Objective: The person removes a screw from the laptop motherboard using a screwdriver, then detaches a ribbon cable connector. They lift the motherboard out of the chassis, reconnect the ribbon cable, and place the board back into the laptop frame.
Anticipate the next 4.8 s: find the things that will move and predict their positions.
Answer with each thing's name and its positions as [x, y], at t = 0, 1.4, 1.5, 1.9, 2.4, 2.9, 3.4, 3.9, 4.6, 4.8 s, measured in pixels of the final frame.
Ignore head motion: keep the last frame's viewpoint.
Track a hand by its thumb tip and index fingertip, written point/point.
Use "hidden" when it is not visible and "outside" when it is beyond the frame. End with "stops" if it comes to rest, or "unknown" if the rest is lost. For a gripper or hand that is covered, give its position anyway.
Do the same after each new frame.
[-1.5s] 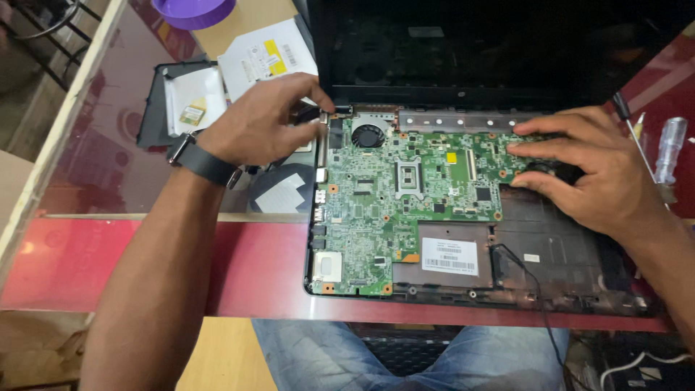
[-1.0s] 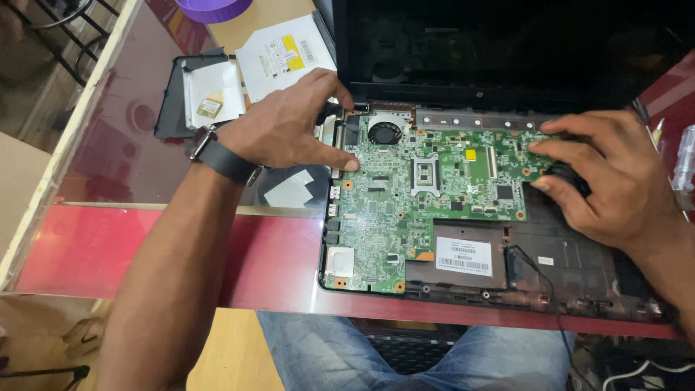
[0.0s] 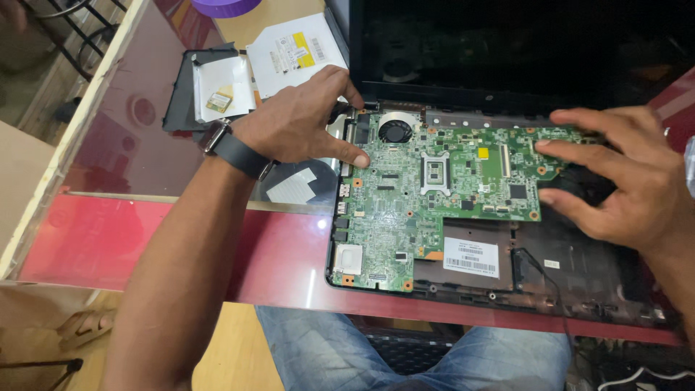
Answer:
left hand: [367, 164]/[355, 109] [361, 148]/[357, 110] [363, 148]/[357, 110] [363, 145]/[363, 95] [361, 146]/[364, 99] [351, 115]/[362, 97] [336, 110]/[355, 73] [522, 382]/[503, 278] [507, 362]/[504, 284] [509, 357]/[504, 284]
right hand: [534, 190]/[544, 146] [532, 198]/[531, 144] [530, 198]/[529, 147] [532, 199]/[524, 141] [531, 193]/[493, 144] [540, 190]/[503, 138] [523, 187]/[501, 146] [537, 192]/[501, 147] [556, 181]/[518, 128] [552, 186]/[514, 136]

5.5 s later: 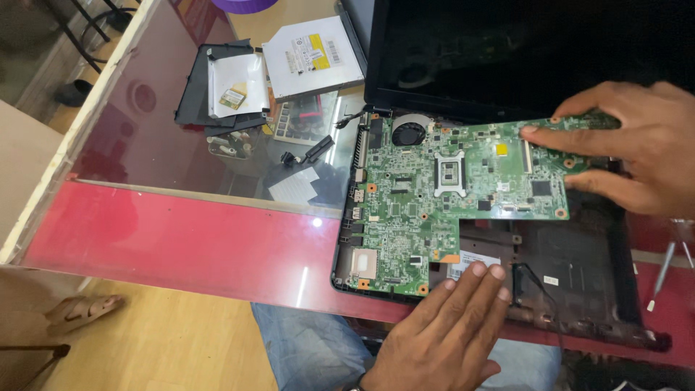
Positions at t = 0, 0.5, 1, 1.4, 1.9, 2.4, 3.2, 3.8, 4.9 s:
green laptop motherboard: [446, 189] [447, 188] [445, 192] [440, 194] [440, 194] [438, 198] [441, 195] [439, 195] [438, 200]
left hand: [504, 355]/[508, 293] [502, 352]/[508, 294] [502, 354]/[509, 296] [490, 357]/[509, 291] [493, 355]/[509, 293] [494, 347]/[510, 296] [501, 348]/[506, 295] [501, 348]/[506, 296] [508, 353]/[507, 291]
right hand: [571, 182]/[526, 129] [572, 179]/[533, 129] [566, 187]/[530, 132] [557, 198]/[524, 143] [560, 214]/[524, 141] [543, 251]/[513, 154] [535, 243]/[519, 150] [532, 243]/[518, 158] [528, 250]/[521, 170]

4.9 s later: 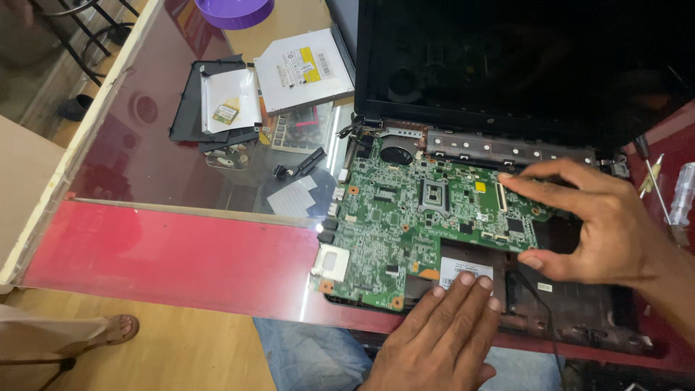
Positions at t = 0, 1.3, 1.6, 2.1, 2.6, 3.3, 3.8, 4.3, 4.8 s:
left hand: [498, 366]/[498, 302] [500, 358]/[496, 313] [466, 354]/[448, 315] [433, 359]/[415, 302] [425, 357]/[416, 306] [428, 347]/[415, 310] [417, 329]/[411, 291] [412, 320]/[394, 224] [430, 301]/[394, 232]
right hand: [519, 259]/[510, 179] [511, 252]/[501, 171] [512, 256]/[498, 174] [518, 264]/[503, 174] [455, 244]/[450, 177] [394, 286]/[353, 238] [558, 194]/[577, 144] [548, 202]/[582, 157] [539, 206]/[570, 166]

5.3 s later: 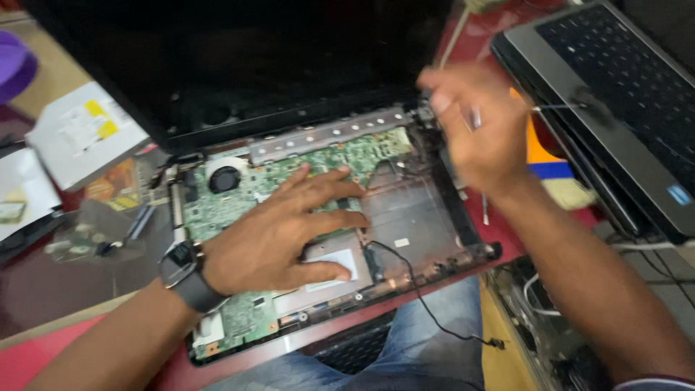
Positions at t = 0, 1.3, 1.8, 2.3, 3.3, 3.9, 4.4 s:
long screwdriver with black and blue handle: [458, 113] [458, 113] [470, 98] [481, 92] [481, 85] [489, 79] [521, 80]
left hand: [349, 276]/[368, 228] [352, 274]/[363, 221] [348, 273]/[357, 221] [350, 268]/[370, 221] [349, 270]/[368, 224] [347, 268]/[365, 212] [351, 268]/[362, 220]
right hand: [440, 94]/[425, 81] [481, 107]/[495, 114] [478, 120]/[489, 129] [484, 109]/[495, 118] [480, 110]/[496, 115] [482, 106]/[506, 105] [483, 101]/[496, 93]

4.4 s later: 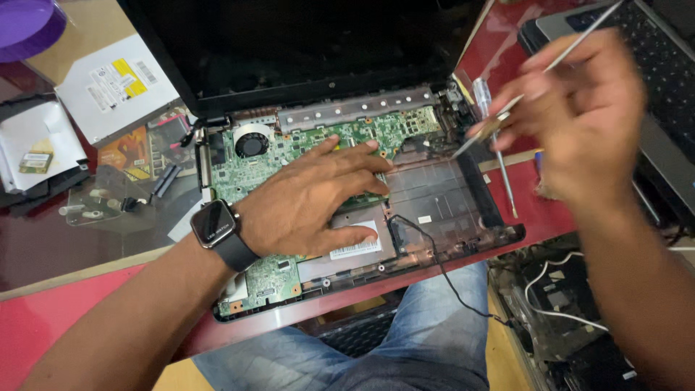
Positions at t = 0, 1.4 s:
long screwdriver with black and blue handle: [567, 52] [434, 104]
left hand: [376, 237]/[387, 192] [366, 225]/[375, 201]
right hand: [524, 73]/[538, 67] [403, 140]/[405, 132]

